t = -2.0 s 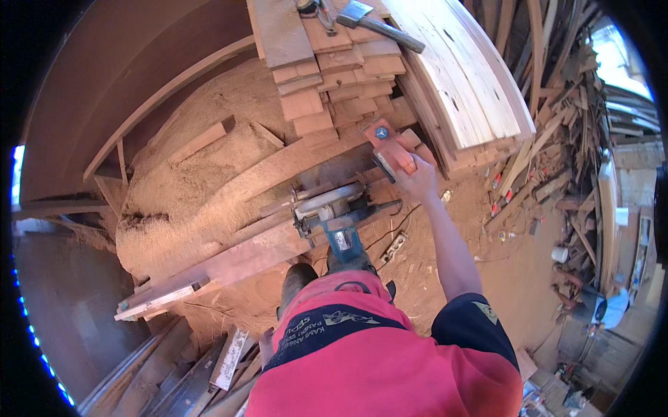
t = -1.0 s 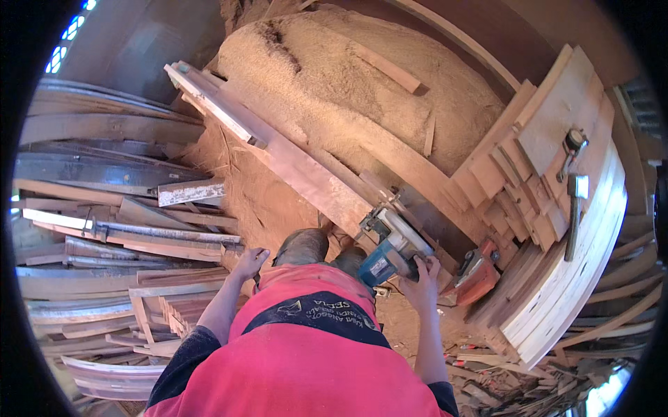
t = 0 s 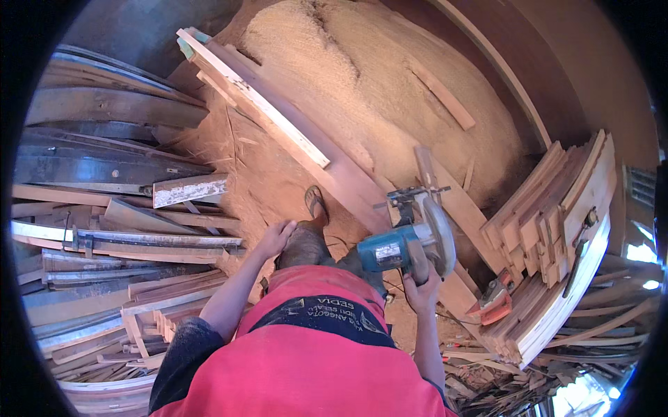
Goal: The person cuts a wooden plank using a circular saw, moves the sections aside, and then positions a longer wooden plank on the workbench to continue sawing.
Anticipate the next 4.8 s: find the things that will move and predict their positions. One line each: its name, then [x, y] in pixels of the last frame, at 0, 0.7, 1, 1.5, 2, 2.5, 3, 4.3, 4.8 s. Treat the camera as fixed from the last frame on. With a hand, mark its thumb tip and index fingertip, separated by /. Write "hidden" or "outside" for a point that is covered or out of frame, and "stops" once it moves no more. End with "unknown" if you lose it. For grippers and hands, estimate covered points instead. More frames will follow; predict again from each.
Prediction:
blue circular saw: [412, 238] [341, 211] [339, 214] [337, 215] [337, 216] [334, 214] [330, 211] [315, 193] [308, 185]
left hand: [293, 222]/[294, 226] [313, 164]/[305, 159] [312, 167]/[309, 161] [309, 169]/[307, 162] [309, 169]/[308, 163] [307, 166]/[307, 163] [304, 164]/[306, 163] [291, 150]/[295, 150] [286, 142]/[290, 143]
right hand: [409, 274]/[417, 262] [346, 249]/[350, 228] [345, 250]/[346, 229] [343, 254]/[346, 238] [340, 256]/[343, 237] [336, 254]/[340, 234] [333, 251]/[336, 231] [315, 230]/[318, 211] [309, 222]/[312, 206]

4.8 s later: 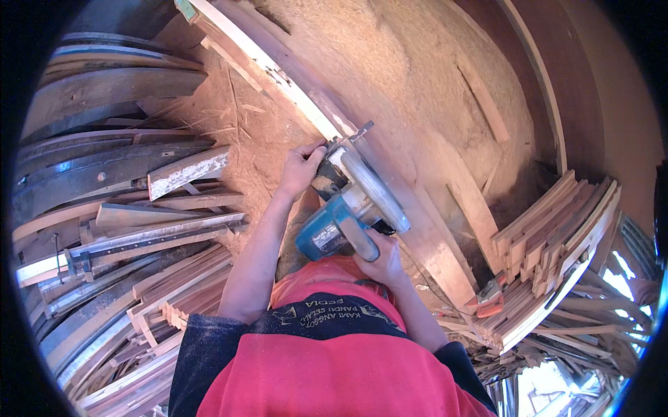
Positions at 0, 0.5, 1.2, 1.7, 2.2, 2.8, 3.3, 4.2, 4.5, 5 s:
blue circular saw: [351, 206] [344, 198] [334, 185] [327, 176] [320, 166] [311, 154] [306, 146] [285, 124] [276, 115] [264, 105]
left hand: [322, 149]/[323, 145] [316, 141]/[317, 137] [306, 128]/[308, 124] [299, 119]/[301, 117] [293, 111]/[296, 110] [283, 99]/[287, 96] [279, 90]/[281, 88] [263, 78]/[267, 77] [256, 72]/[261, 71] [246, 64]/[252, 65]
right hand: [357, 254]/[360, 236] [352, 246]/[354, 228] [341, 237]/[344, 218] [333, 226]/[335, 205] [324, 216]/[327, 195] [315, 203]/[317, 183] [305, 198]/[311, 169] [284, 179]/[290, 152] [273, 168]/[279, 142] [258, 155]/[263, 128]

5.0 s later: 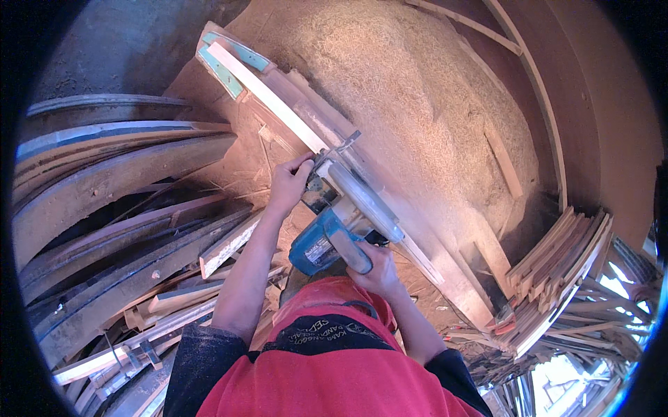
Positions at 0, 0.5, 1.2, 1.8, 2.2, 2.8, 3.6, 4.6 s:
blue circular saw: [342, 215] [330, 206] [312, 190] [297, 176] [289, 164] [275, 151] [257, 133] [234, 110]
left hand: [310, 162]/[310, 157] [298, 154]/[300, 149] [282, 137]/[284, 134] [271, 126]/[273, 121] [264, 117]/[267, 114] [252, 106]/[256, 103] [235, 90]/[240, 88] [216, 76]/[220, 71]
right hand: [349, 266]/[351, 244] [338, 259]/[339, 235] [321, 244]/[321, 221] [306, 233]/[306, 206] [295, 223]/[298, 197] [279, 209]/[280, 182] [257, 193]/[261, 165] [225, 163]/[228, 134]

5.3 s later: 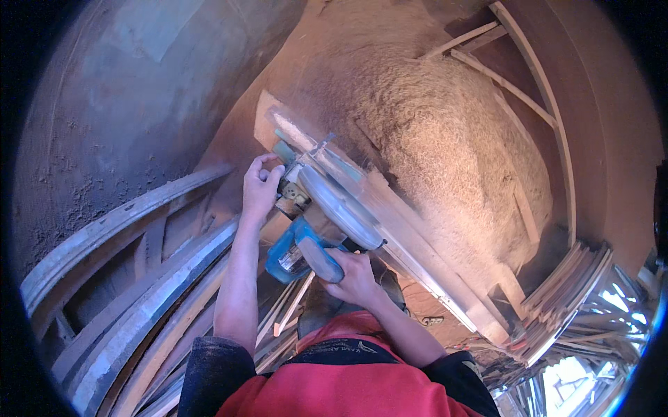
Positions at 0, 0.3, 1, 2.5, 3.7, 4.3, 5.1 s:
blue circular saw: [318, 221] [311, 211] [260, 176] [403, 382] [405, 383] [440, 375] [488, 383]
pale wooden plank: [388, 253] [388, 253] [388, 253] [502, 289] [446, 297] [457, 296] [453, 292]
left hand: [281, 169]/[278, 159] [266, 157]/[262, 147] [152, 91]/[153, 80] [544, 311]/[533, 270] [431, 306]/[459, 292] [471, 308]/[475, 304] [470, 319]/[477, 311]
right hand: [322, 278]/[322, 254] [306, 269]/[309, 244] [260, 243]/[262, 212] [405, 382]/[409, 380] [405, 381]/[411, 378] [441, 382]/[451, 378] [481, 393]/[489, 388]

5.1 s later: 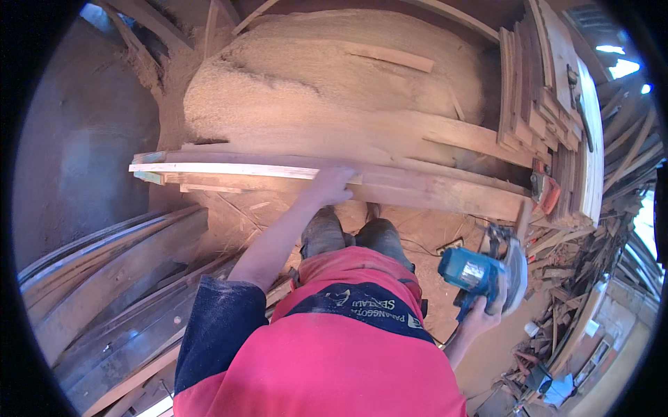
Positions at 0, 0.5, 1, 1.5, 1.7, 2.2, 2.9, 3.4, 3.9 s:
blue circular saw: [485, 273] [462, 204] [432, 199] [403, 207] [399, 210] [397, 212] [414, 208] [443, 201] [400, 211]
left hand: [348, 191]/[355, 176] [341, 184]/[341, 169] [343, 191]/[335, 192] [348, 192]/[338, 188] [347, 193]/[337, 188] [346, 196]/[339, 191] [351, 198]/[337, 196] [359, 180]/[348, 171] [350, 190]/[336, 192]
right hand: [484, 298]/[499, 282] [471, 234]/[475, 215] [445, 228]/[441, 205] [427, 229]/[417, 211] [425, 234]/[415, 216] [424, 236]/[413, 220] [435, 240]/[428, 219] [463, 237]/[458, 218] [426, 238]/[417, 220]

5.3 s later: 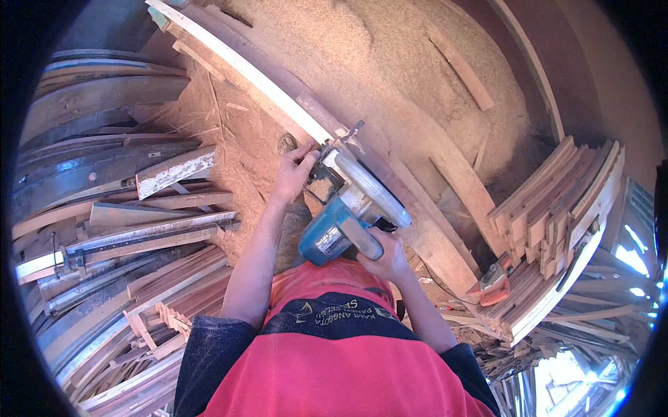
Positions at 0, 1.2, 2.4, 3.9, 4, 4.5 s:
blue circular saw: [350, 206] [334, 188] [300, 158] [247, 111] [244, 108] [231, 94]
left hand: [316, 153]/[312, 143] [296, 136]/[300, 133] [264, 108]/[270, 106] [223, 75]/[231, 74] [221, 72]/[228, 72] [212, 62]/[221, 63]
right hand: [360, 255]/[363, 234] [339, 240]/[342, 217] [299, 211]/[304, 184] [239, 157]/[244, 132] [236, 154]/[241, 129] [221, 138]/[228, 114]

